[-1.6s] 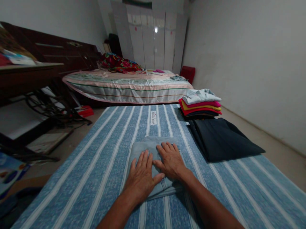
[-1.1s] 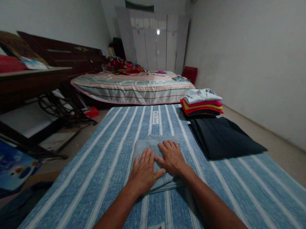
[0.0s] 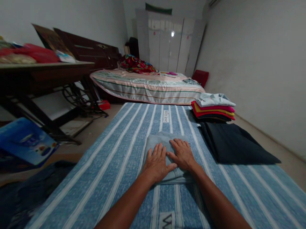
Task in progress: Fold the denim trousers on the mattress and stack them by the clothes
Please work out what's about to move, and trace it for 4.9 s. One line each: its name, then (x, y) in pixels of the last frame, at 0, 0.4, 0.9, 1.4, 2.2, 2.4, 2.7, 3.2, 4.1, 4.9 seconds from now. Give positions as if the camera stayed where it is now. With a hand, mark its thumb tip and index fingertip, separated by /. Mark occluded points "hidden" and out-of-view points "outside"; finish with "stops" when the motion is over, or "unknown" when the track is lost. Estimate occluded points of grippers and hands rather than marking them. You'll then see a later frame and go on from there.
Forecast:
right hand: (168, 152)/(170, 141) (168, 153)/(170, 142) (168, 153)/(170, 142) (168, 152)/(170, 142) (168, 152)/(170, 141) (168, 152)/(170, 141) (168, 152)/(170, 141) (168, 152)/(170, 142) (179, 146)/(180, 138) (181, 158)/(182, 147)

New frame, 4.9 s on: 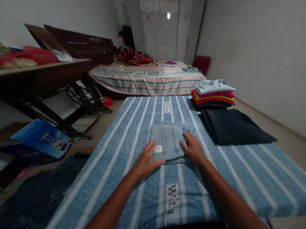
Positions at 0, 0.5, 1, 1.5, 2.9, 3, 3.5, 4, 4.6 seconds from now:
left hand: (162, 159)/(157, 144) (154, 165)/(154, 148) (154, 164)/(154, 148) (154, 167)/(155, 148) unknown
right hand: (181, 142)/(182, 133) (183, 142)/(184, 133) (166, 166)/(161, 151) (164, 154)/(165, 152) (167, 151)/(163, 149) (167, 149)/(164, 149) (183, 138)/(183, 132) (188, 134)/(190, 137) (188, 127)/(185, 132)

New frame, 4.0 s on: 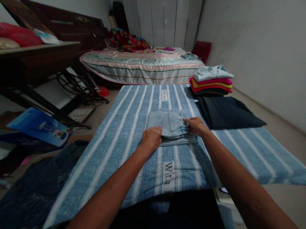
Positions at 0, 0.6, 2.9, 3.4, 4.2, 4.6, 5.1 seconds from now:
light blue folded denim trousers: (170, 126) (168, 125) (156, 121) (159, 122) (166, 126) stops
left hand: (157, 135)/(161, 132) (157, 128)/(158, 127) (166, 121)/(162, 119) (169, 133)/(157, 128) (162, 162)/(157, 148) (161, 163)/(156, 151) (159, 166)/(157, 155)
right hand: (183, 119)/(185, 123) (183, 113)/(180, 118) (150, 108)/(152, 103) (155, 109)/(158, 104) (174, 121)/(174, 117) (177, 123)/(178, 118) (180, 127)/(180, 122)

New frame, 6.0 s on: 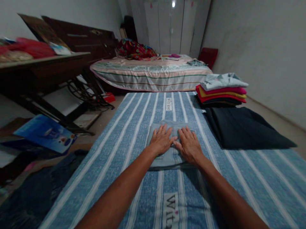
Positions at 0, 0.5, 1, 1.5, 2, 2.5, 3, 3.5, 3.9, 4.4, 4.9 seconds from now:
light blue folded denim trousers: (173, 144) (173, 144) (173, 144) (173, 144) (173, 144) (173, 144) (171, 144) (172, 138) (233, 112) (239, 120) (238, 120)
right hand: (174, 141)/(178, 130) (173, 145)/(178, 132) (173, 144)/(178, 132) (174, 144)/(178, 132) (173, 144)/(178, 131) (190, 135)/(196, 130) (187, 136)/(191, 139) (193, 137)/(194, 132) (253, 110)/(251, 107) (259, 121)/(260, 122) (260, 120)/(260, 121)

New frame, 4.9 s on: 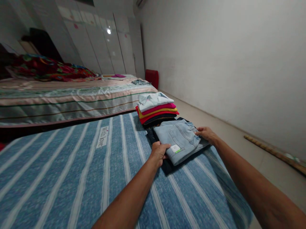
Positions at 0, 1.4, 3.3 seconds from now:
left hand: (171, 146)/(169, 143) (169, 157)/(165, 155) unknown
right hand: (193, 134)/(194, 133) (170, 144)/(174, 134) outside

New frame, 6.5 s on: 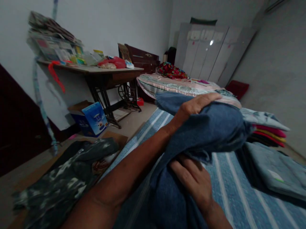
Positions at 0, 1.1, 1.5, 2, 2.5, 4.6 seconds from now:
dark blue denim cargo trousers: (201, 140) (185, 149) (171, 154) (166, 143) (166, 156) (180, 159)
left hand: (212, 112)/(217, 99) (165, 189)/(154, 162) (136, 158)/(139, 155) unknown

